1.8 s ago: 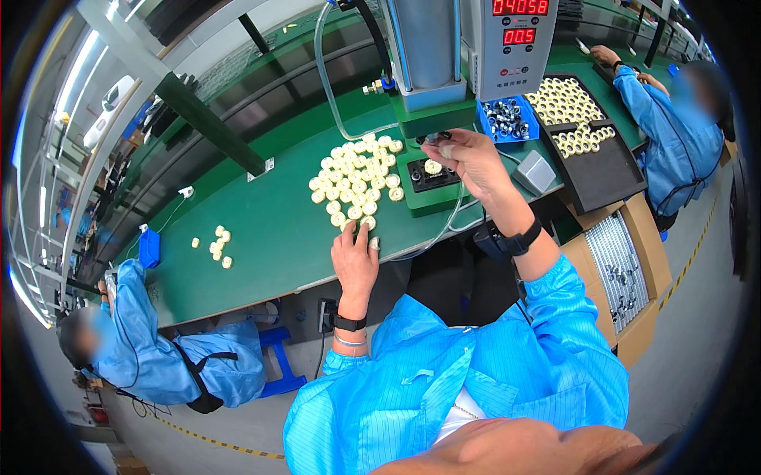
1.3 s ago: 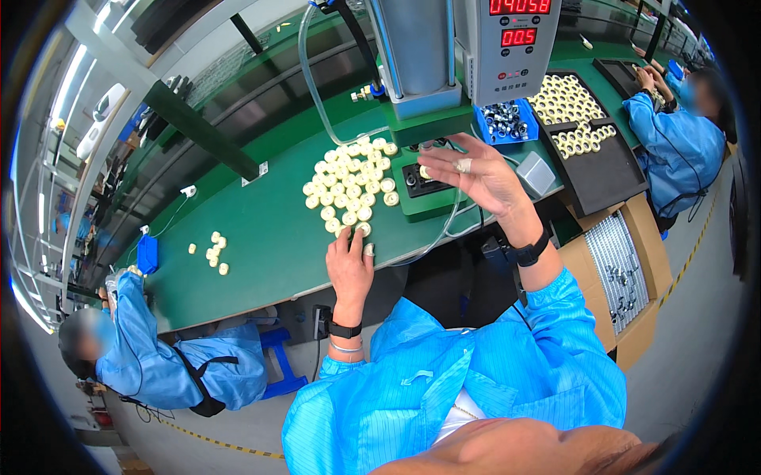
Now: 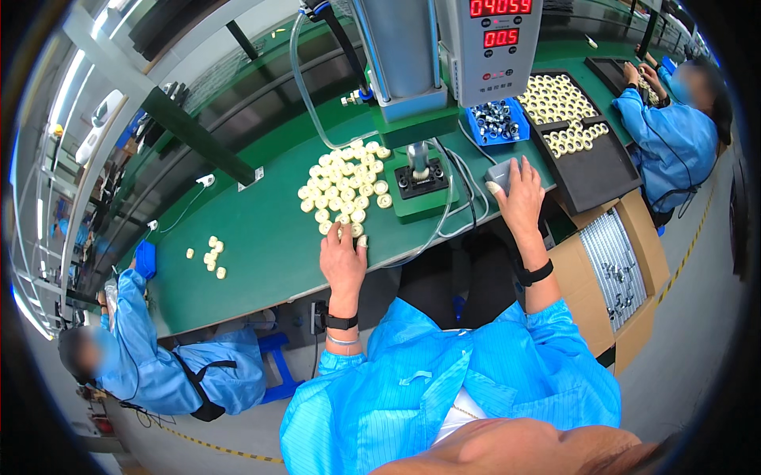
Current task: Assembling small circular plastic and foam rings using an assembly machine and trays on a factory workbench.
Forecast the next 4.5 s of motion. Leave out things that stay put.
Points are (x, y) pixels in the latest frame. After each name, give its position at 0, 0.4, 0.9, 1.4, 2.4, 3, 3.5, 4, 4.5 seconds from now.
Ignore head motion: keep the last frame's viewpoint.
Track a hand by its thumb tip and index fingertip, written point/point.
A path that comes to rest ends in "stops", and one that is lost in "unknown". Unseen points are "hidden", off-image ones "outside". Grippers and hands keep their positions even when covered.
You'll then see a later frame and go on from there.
cream plastic ring: (420, 175) (414, 154) (593, 129) (592, 144) hidden hidden hidden hidden hidden
cream plastic ring: (356, 230) (356, 234) (371, 213) (400, 183) (422, 172) stops
small metal insert: hidden hidden hidden hidden hidden hidden (485, 124) (464, 141) (443, 188)
left hand: (359, 243)/(348, 225) (359, 242)/(349, 224) (370, 225)/(363, 205) (398, 194)/(393, 174) (419, 178)/(422, 167) (409, 190)/(412, 170) (352, 246)/(343, 225) (342, 244)/(336, 227) (431, 194)/(434, 184)
right hand: (492, 186)/(514, 160) (415, 163)/(419, 133) (588, 133)/(590, 124) (593, 150)/(591, 140) (481, 136)/(478, 129) (485, 131)/(481, 125) (491, 130)/(483, 118) (475, 142)/(464, 132) (451, 194)/(445, 176)

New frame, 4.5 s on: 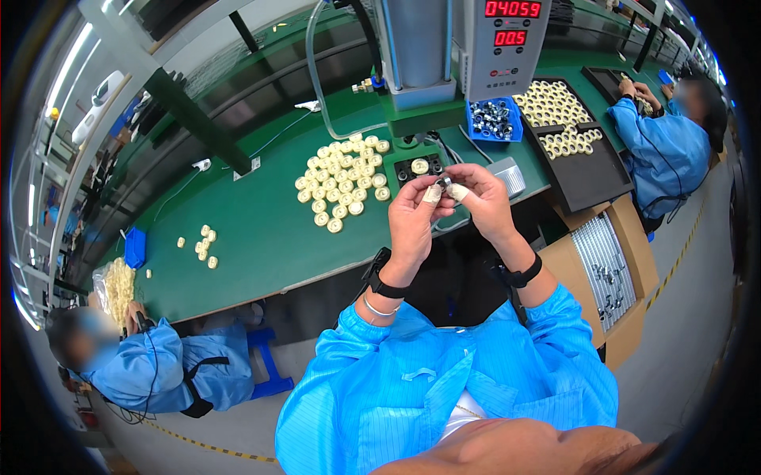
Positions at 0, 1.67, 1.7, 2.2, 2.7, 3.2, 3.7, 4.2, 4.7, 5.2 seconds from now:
cream plastic ring: (420, 166) (420, 166) (420, 166) (420, 166) (420, 166) (420, 166) (424, 150) (569, 132) (592, 144) hidden
cream plastic ring: hidden hidden hidden hidden (340, 215) (337, 229) (357, 215) (383, 199) (394, 185) (398, 176)
left hand: (433, 186)/(435, 177) (402, 229)/(399, 217) (407, 228)/(404, 215) (383, 214)/(375, 190) (343, 232)/(338, 214) (341, 237)/(329, 219) (358, 225)/(351, 204) (383, 208)/(379, 186) (391, 196)/(387, 173) (396, 187)/(393, 165)
right hand: (452, 187)/(446, 170) (434, 191)/(422, 180) (429, 207)/(417, 194) (497, 123)/(494, 116) (489, 184)/(494, 164) (488, 183)/(496, 159) (422, 155)/(426, 127) (564, 138)/(567, 131) (591, 154)/(588, 145) (586, 156)/(585, 139)

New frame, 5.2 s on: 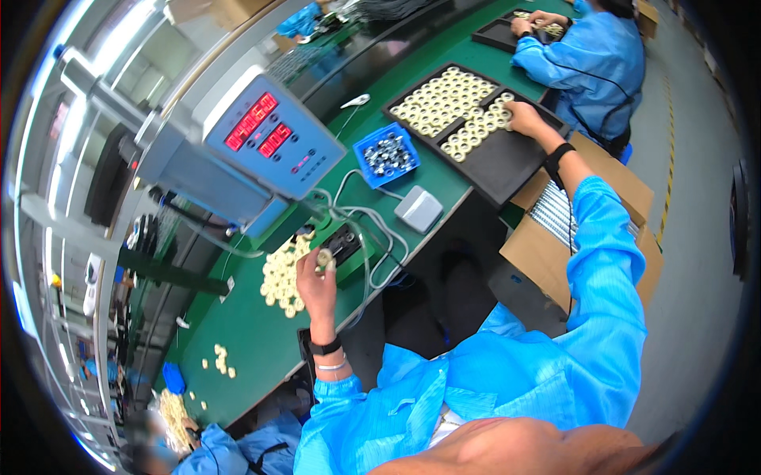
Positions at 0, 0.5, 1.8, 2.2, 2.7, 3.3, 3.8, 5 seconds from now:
cream plastic ring: (323, 256) (336, 238) (339, 239) (339, 239) (339, 239) (339, 239) (339, 239) (520, 102)
cream plastic ring: hidden hidden (316, 291) (318, 299) (326, 304) (333, 295) (336, 295) (327, 298)
small metal insert: hidden hidden (390, 162) (326, 218) (318, 220) hidden hidden hidden
left hand: (330, 263)/(318, 247) (340, 244)/(330, 232) (316, 303)/(306, 292) (325, 303)/(314, 292) (334, 309)/(322, 294) (342, 301)/(329, 288) (342, 302)/(330, 288) (334, 303)/(321, 290)
right hand: (512, 123)/(504, 106) (472, 153)/(466, 128) (395, 162)/(389, 158) (333, 218)/(327, 216) (333, 224)/(321, 216) (426, 222)/(417, 198) (417, 216)/(414, 199) (519, 105)/(515, 95)

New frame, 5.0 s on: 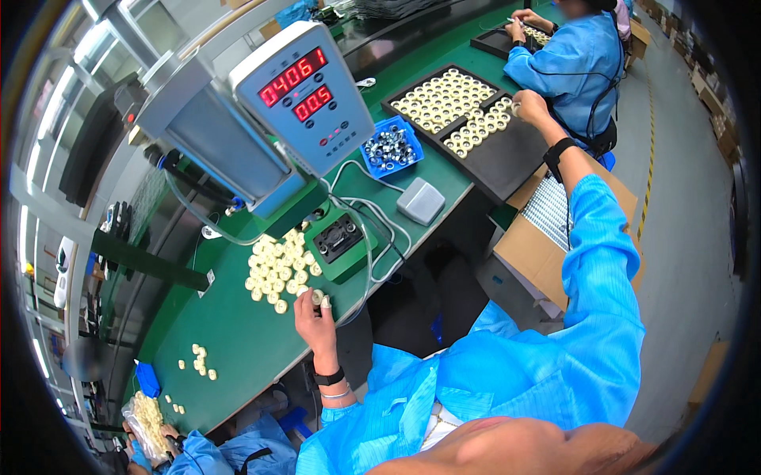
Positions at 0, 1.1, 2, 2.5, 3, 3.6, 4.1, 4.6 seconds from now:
cream plastic ring: (317, 297) (337, 233) (335, 234) (336, 233) (338, 229) (337, 232) stops
small metal insert: hidden hidden hidden (383, 184) (344, 206) (340, 214) (322, 207) (320, 207)
left hand: (324, 302)/(311, 289) (340, 242)/(334, 223) (340, 236)/(336, 228) (339, 236)/(331, 224) (354, 249)/(332, 221) (349, 253)/(330, 223) (315, 309)/(303, 297) (312, 310)/(301, 301)
right hand: (514, 111)/(511, 102) (444, 174)/(432, 152) (397, 160)/(392, 156) (388, 188)/(378, 173) (348, 212)/(341, 200) (343, 216)/(337, 203) (328, 211)/(322, 209) (335, 205)/(325, 204)

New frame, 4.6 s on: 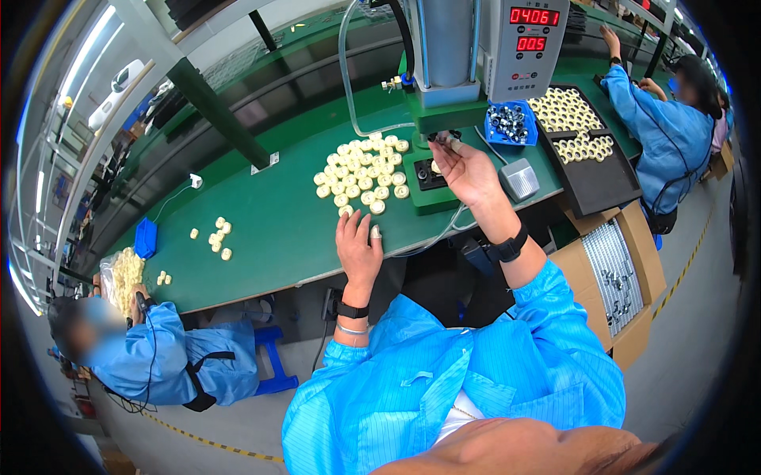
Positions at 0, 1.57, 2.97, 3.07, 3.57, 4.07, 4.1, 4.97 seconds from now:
cream plastic ring: (436, 167) (436, 167) (607, 157) (613, 160) (607, 149) hidden hidden hidden
cream plastic ring: (346, 211) (346, 211) (367, 211) (368, 212) (369, 214) (374, 209) (375, 208) (441, 165)
right hand: (452, 141)/(443, 136) (501, 185)/(501, 164) (611, 162)/(609, 149) (618, 162)/(616, 153) (613, 153)/(609, 143) (566, 192)/(574, 189) (565, 194)/(572, 190) (566, 184)/(571, 163)

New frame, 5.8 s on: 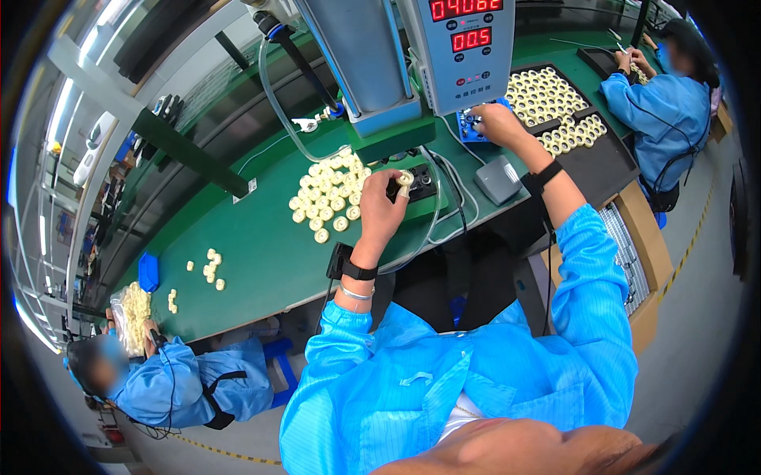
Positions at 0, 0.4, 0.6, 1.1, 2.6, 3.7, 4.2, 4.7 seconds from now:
cream plastic ring: (405, 178) (409, 179) (410, 179) (409, 180) (409, 181) (409, 181) (401, 162) (571, 156)
cream plastic ring: (321, 236) (321, 236) (321, 236) (321, 236) (327, 232) (328, 235) (341, 227) (380, 200)
small metal insert: hidden hidden (469, 121) (440, 150) hidden hidden hidden hidden
left hand: (403, 186)/(397, 173) (405, 194)/(401, 174) (408, 187)/(402, 169) (410, 182)/(403, 171) (333, 240)/(324, 224) (334, 243)/(322, 227) (345, 237)/(333, 221) (381, 207)/(371, 189)
right hand: (479, 128)/(472, 114) (476, 130)/(470, 123) (472, 126)/(468, 120) (450, 146)/(440, 143) (435, 180)/(416, 159) (486, 191)/(490, 162) (399, 168)/(402, 145) (568, 157)/(570, 148)

